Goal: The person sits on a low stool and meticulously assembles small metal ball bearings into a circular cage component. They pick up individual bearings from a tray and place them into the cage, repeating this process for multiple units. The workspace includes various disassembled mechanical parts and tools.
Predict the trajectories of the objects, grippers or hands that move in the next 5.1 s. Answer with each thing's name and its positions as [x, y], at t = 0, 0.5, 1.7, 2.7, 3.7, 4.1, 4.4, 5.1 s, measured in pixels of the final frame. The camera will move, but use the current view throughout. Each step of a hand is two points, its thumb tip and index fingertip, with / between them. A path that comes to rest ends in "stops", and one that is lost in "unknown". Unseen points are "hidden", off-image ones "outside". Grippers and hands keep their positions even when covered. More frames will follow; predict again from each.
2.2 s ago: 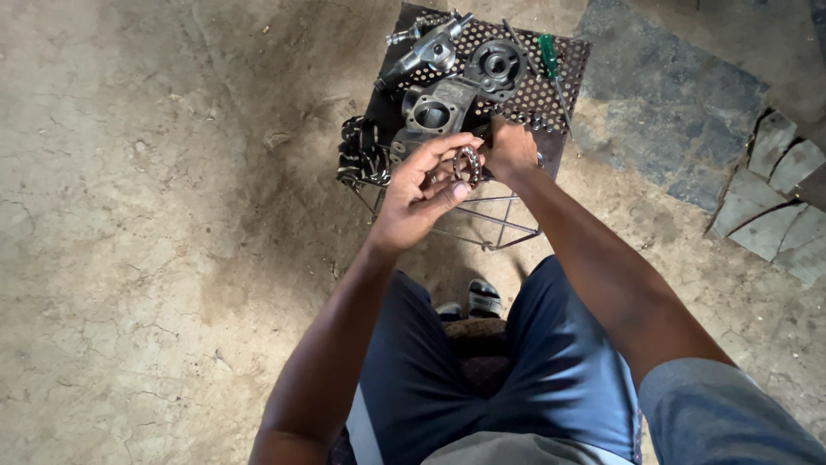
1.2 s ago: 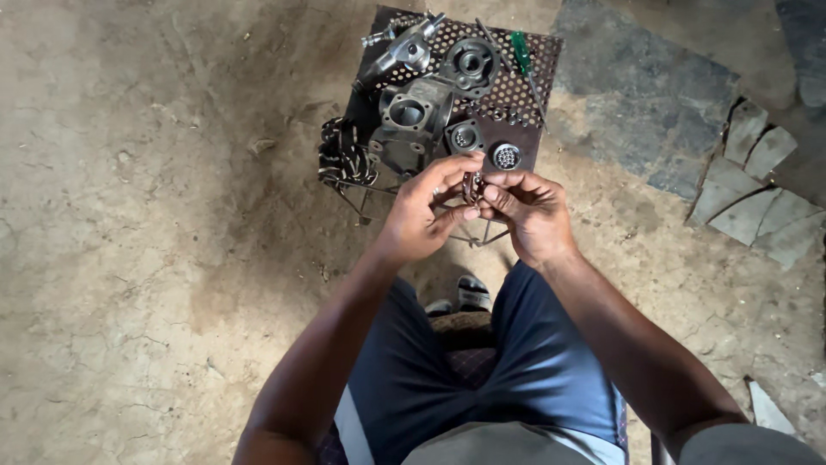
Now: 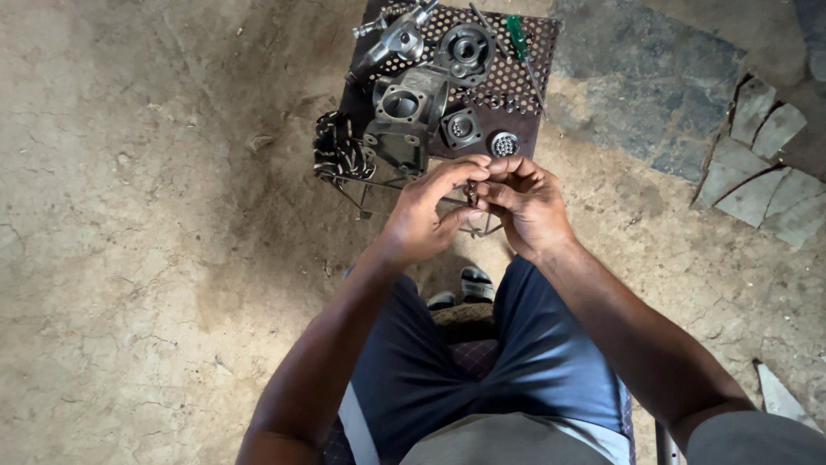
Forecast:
ring-shaped metal ball bearing cage: [472, 194] [473, 185] [479, 191] [442, 153] [431, 147] [440, 152] [459, 170] [469, 187]
left hand: [481, 213]/[484, 172] [482, 207]/[475, 163] [487, 219]/[483, 164] [448, 179]/[442, 130] [438, 173]/[429, 124] [451, 183]/[445, 125] [466, 193]/[463, 144] [479, 208]/[480, 165]
right hand: [489, 184]/[494, 171] [496, 181]/[493, 163] [491, 183]/[490, 184] [492, 157]/[495, 152] [469, 130]/[472, 118] [470, 119]/[471, 112] [489, 170]/[485, 164] [485, 180]/[484, 167]

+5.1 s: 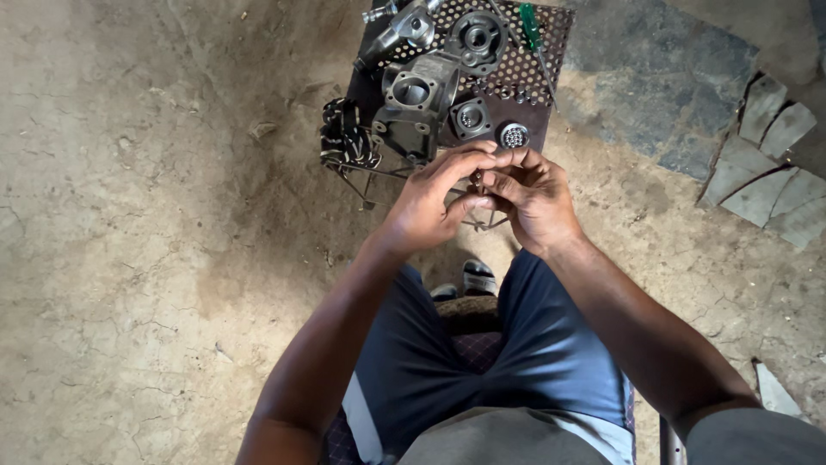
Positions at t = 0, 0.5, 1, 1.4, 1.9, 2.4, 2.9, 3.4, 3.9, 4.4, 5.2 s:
ring-shaped metal ball bearing cage: [479, 181] [479, 180] [485, 184] [487, 177] [488, 177] [489, 180] [487, 179] [485, 176] [471, 163] [451, 145] [444, 141]
left hand: [488, 202]/[491, 158] [490, 201]/[489, 158] [488, 204]/[495, 158] [493, 203]/[491, 148] [486, 199]/[496, 148] [488, 202]/[499, 153] [484, 201]/[491, 149] [487, 202]/[487, 148] [482, 190]/[481, 139] [464, 172]/[446, 112] [459, 166]/[437, 105]
right hand: [494, 174]/[493, 161] [502, 172]/[498, 160] [493, 178]/[496, 162] [494, 177]/[501, 159] [499, 166]/[500, 173] [496, 172]/[496, 164] [496, 175]/[490, 179] [497, 174]/[489, 179] [506, 162]/[501, 179] [467, 123]/[468, 109] [461, 131]/[470, 108]

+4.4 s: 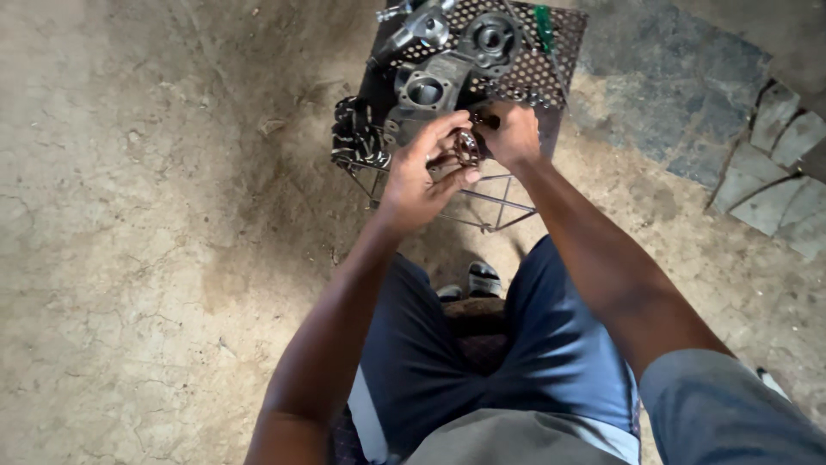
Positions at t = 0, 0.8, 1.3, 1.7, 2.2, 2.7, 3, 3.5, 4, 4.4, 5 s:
ring-shaped metal ball bearing cage: [467, 147] [461, 143] [461, 143] [477, 162] [499, 181] stops
left hand: [479, 175]/[463, 114] [475, 169]/[455, 106] [474, 171]/[455, 107] [492, 190]/[485, 127] [501, 210]/[515, 153] [505, 218]/[521, 163] [505, 210]/[517, 157] [512, 218]/[521, 158] [511, 217]/[520, 163] [509, 213]/[522, 162] [509, 213]/[515, 157]
right hand: [478, 125]/[480, 111] [471, 133]/[481, 110] [471, 127]/[483, 99] [507, 155]/[512, 144] [510, 180]/[521, 170] [514, 183]/[514, 175] [522, 184]/[515, 165] [516, 180]/[519, 167] [511, 179]/[518, 158] [513, 182]/[523, 153] [515, 183]/[515, 161]

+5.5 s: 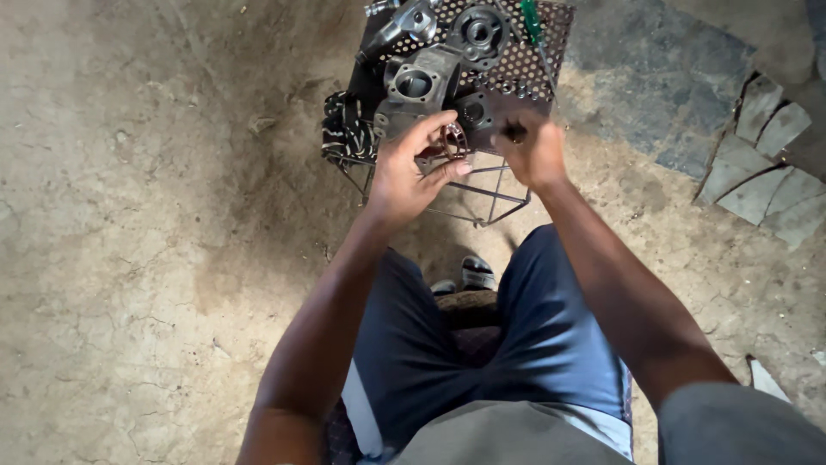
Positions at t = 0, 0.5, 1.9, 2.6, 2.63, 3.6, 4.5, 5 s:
ring-shaped metal ball bearing cage: [454, 141] [452, 139] [453, 138] [456, 141] [456, 141] [478, 180] stops
left hand: [470, 166]/[453, 115] [465, 166]/[451, 111] [467, 165]/[453, 110] [470, 168]/[455, 114] [470, 168]/[456, 114] [486, 209]/[486, 155] stops
right hand: [497, 139]/[504, 124] [462, 118]/[461, 106] [473, 126]/[463, 109] [483, 117]/[480, 105] [486, 114]/[487, 102] [496, 176]/[498, 167] [492, 182]/[494, 177] [487, 183]/[488, 186]

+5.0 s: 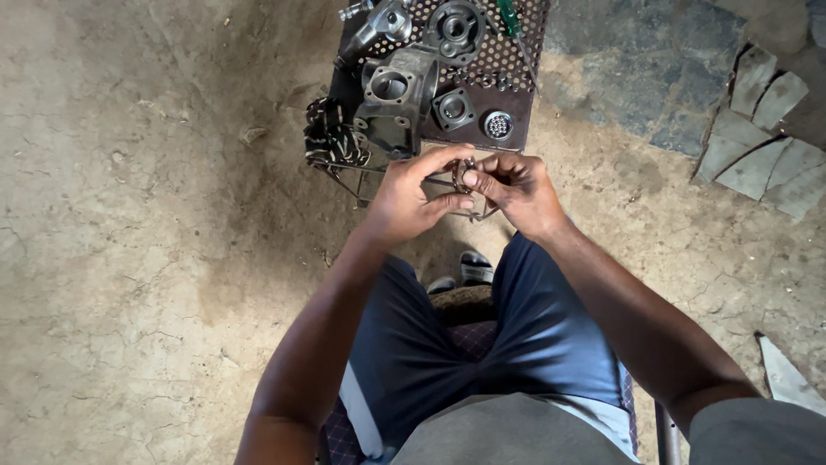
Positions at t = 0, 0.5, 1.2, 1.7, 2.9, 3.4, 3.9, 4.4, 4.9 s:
left hand: [473, 204]/[469, 150] [477, 212]/[478, 156] [468, 191]/[460, 136] [471, 196]/[465, 139] [482, 209]/[482, 158] [481, 210]/[483, 155] [483, 209]/[482, 152] [467, 183]/[469, 154] [470, 188]/[456, 171]
right hand: [474, 176]/[475, 179] [475, 175]/[476, 176] [480, 201]/[479, 199] [486, 169]/[484, 157] [480, 178]/[477, 171] [487, 179]/[492, 146] [477, 177]/[490, 151] [485, 172]/[493, 154] [481, 177]/[477, 160]

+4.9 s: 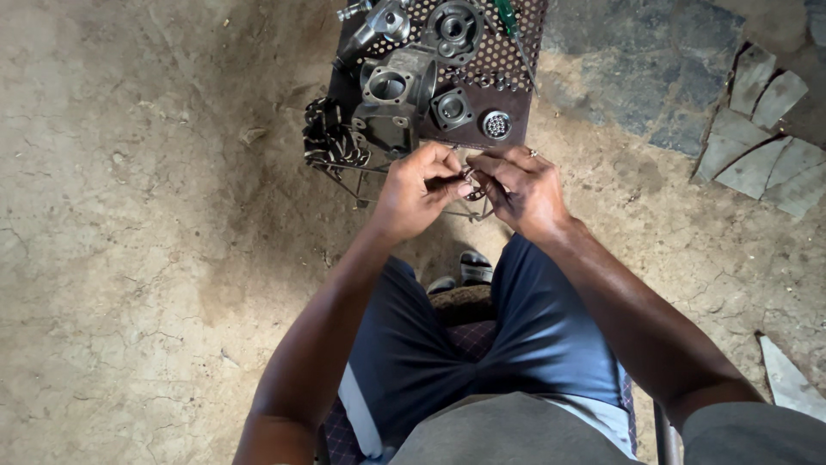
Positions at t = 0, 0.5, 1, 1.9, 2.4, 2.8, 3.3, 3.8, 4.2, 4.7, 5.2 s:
ring-shaped metal ball bearing cage: [472, 183] [432, 132] [427, 129] [436, 137] [464, 152] [464, 155] [466, 157] [470, 162] [466, 158] [462, 159] [445, 140]
left hand: [468, 187]/[455, 170] [423, 142]/[413, 124] [422, 143]/[409, 122] [431, 147]/[419, 128] [458, 162]/[448, 143] [461, 166]/[452, 151] [460, 169]/[453, 151] [463, 174]/[455, 153] [459, 170]/[451, 150] [459, 175]/[449, 132] [444, 162]/[433, 125]
right hand: [479, 176]/[475, 159] [485, 155]/[488, 146] [440, 124]/[443, 119] [491, 130]/[480, 129] [485, 153]/[483, 148] [471, 162]/[480, 156] [471, 163]/[482, 155] [471, 162]/[473, 162] [477, 160]/[472, 156] [480, 150]/[474, 165] [481, 184]/[476, 177]

